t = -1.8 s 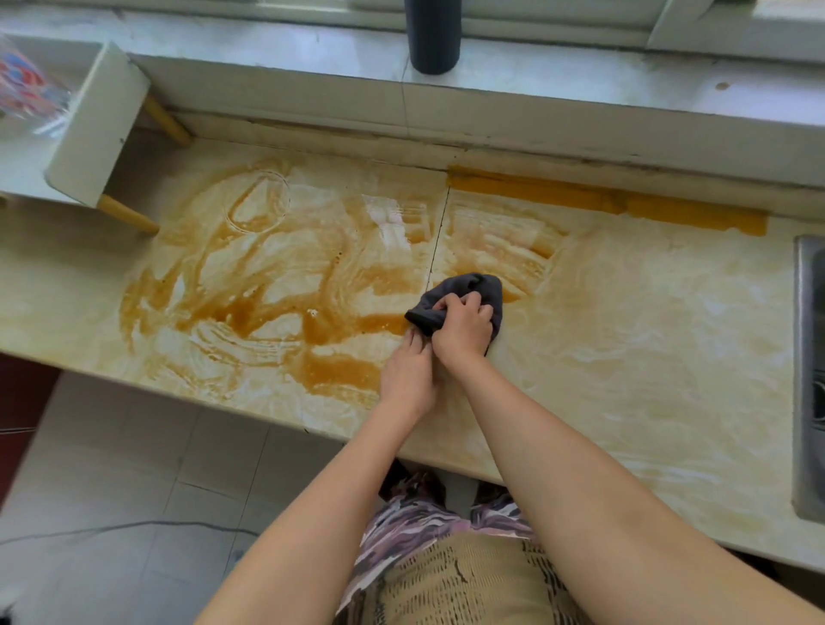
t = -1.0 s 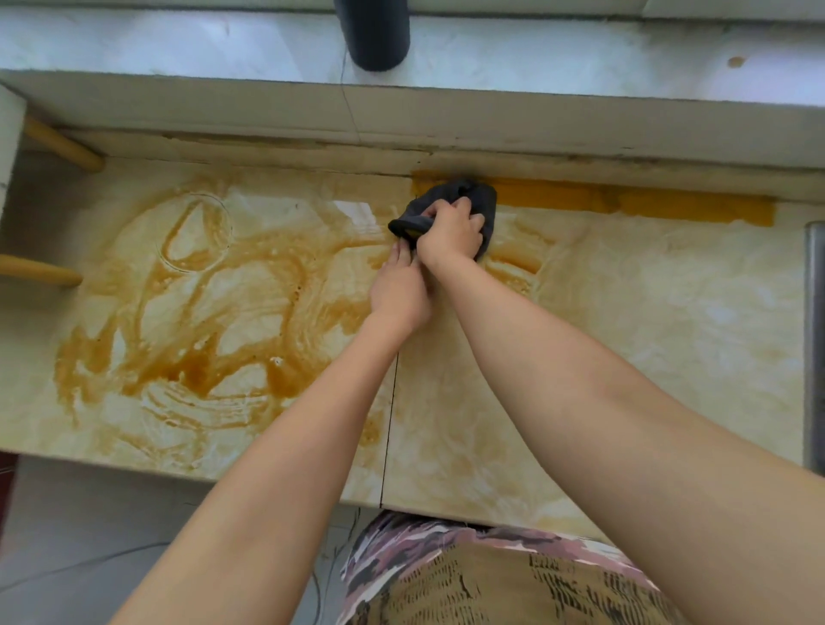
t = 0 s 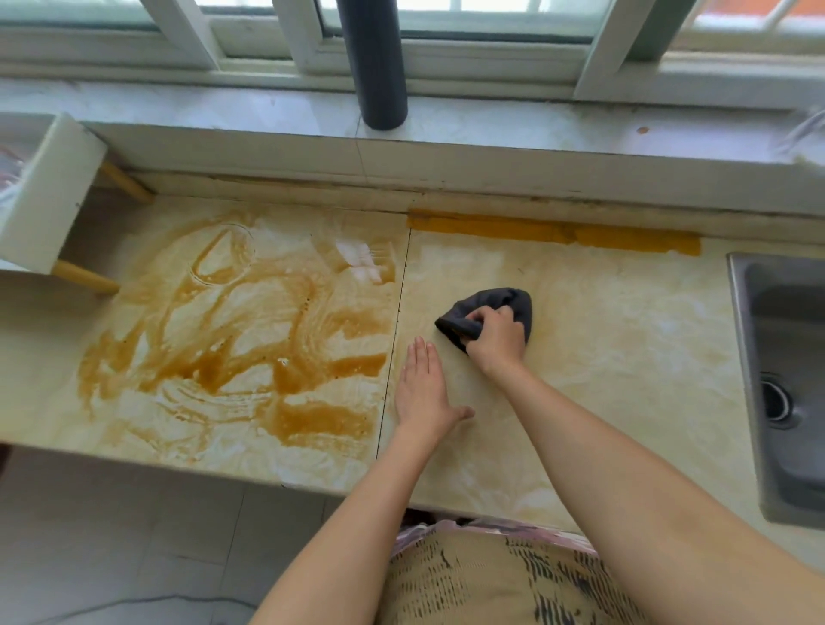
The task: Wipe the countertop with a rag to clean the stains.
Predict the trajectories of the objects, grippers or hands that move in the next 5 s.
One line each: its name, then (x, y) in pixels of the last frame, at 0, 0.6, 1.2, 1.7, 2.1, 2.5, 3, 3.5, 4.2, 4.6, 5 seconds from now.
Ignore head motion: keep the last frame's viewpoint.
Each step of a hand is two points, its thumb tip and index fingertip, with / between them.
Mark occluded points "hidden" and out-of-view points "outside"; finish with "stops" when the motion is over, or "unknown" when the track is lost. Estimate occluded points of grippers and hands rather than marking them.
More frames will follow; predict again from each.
dark gray rag: (490, 317) (484, 411) (519, 365) (482, 398) (394, 422) (383, 422) (290, 419) (232, 413) (180, 414) (100, 399) (74, 374)
left hand: (474, 406)/(423, 336) (461, 471)/(414, 399) (460, 472)/(414, 406) (437, 479)/(377, 420) (351, 491)/(270, 455) (323, 490)/(270, 445) (250, 470)/(229, 441) (190, 455)/(105, 417) (138, 448)/(73, 382) (59, 423)/(13, 362) (34, 400)/(23, 358)
right hand: (468, 336)/(470, 320) (469, 439)/(466, 417) (506, 396)/(506, 369) (486, 428)/(469, 407) (394, 449)/(380, 437) (379, 454)/(366, 443) (283, 451)/(273, 441) (223, 446)/(214, 437) (169, 453)/(155, 445) (84, 428)/(74, 416) (60, 396)/(52, 387)

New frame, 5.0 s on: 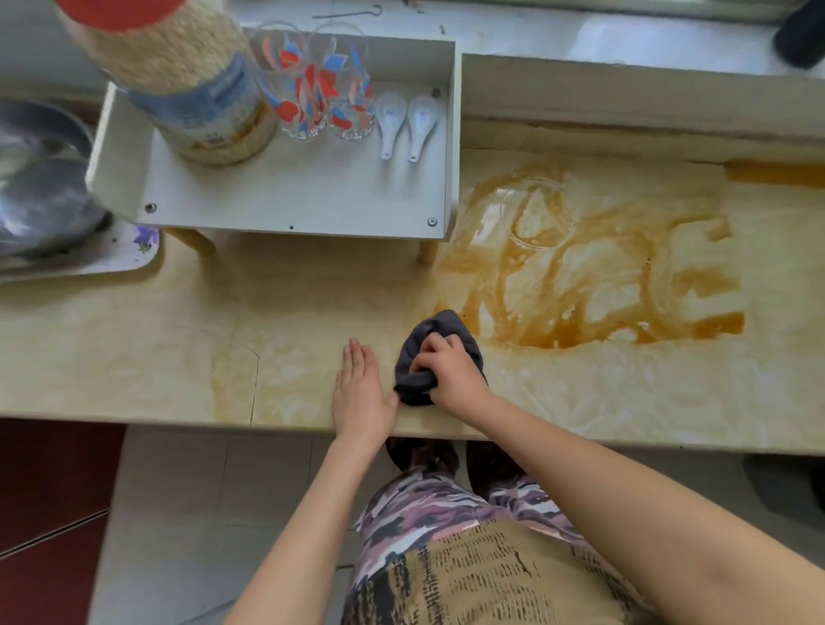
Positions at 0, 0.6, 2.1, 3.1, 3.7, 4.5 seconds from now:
dark gray rag: (438, 353) (441, 344) (730, 321) (581, 263) (492, 277) (727, 225)
left hand: (394, 384)/(360, 339) (396, 379)/(358, 339) (614, 396)/(593, 329) (545, 351)/(520, 311) (506, 354)/(474, 318) (633, 332)/(601, 276)
right hand: (433, 378)/(414, 369) (425, 373)/(417, 358) (718, 345)/(705, 328) (573, 287)/(563, 284) (492, 310)/(484, 299) (725, 254)/(715, 242)

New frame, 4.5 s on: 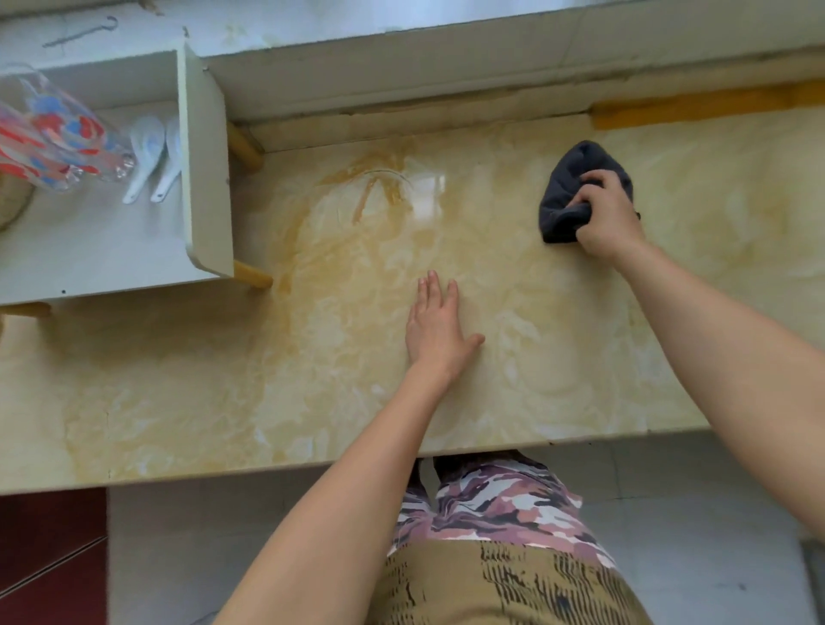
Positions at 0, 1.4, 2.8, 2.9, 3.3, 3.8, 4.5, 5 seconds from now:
dark gray rag: (583, 191) (305, 230) (527, 309) (561, 307) (426, 371) (316, 337) (303, 237) (391, 391)
left hand: (481, 331)/(445, 274) (357, 338)/(281, 315) (427, 412)/(364, 341) (427, 411)/(365, 339) (407, 413)/(351, 341) (341, 419)/(254, 363) stops
right hand: (585, 224)/(574, 211) (314, 255)/(314, 254) (526, 345)/(513, 339) (555, 340)/(542, 334) (421, 415)/(415, 405) (320, 362)/(317, 364) (309, 267)/(300, 266) (390, 441)/(380, 431)

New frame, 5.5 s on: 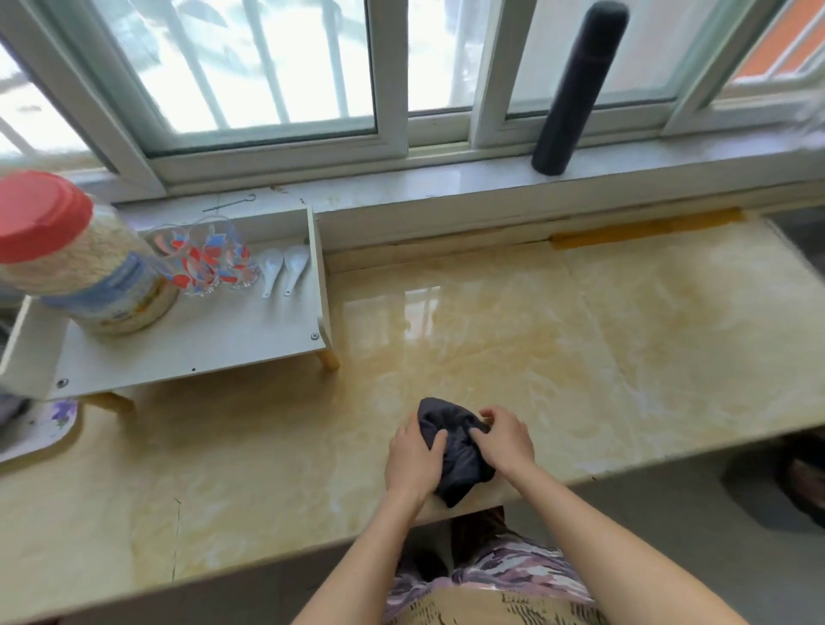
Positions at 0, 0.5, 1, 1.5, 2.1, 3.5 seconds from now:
dark gray rag: (454, 446) (485, 441) outside outside outside outside
left hand: (443, 428)/(419, 413) (458, 409)/(459, 406) (772, 364)/(785, 356) outside outside outside
right hand: (469, 427)/(481, 413) (517, 424)/(518, 428) outside outside outside outside

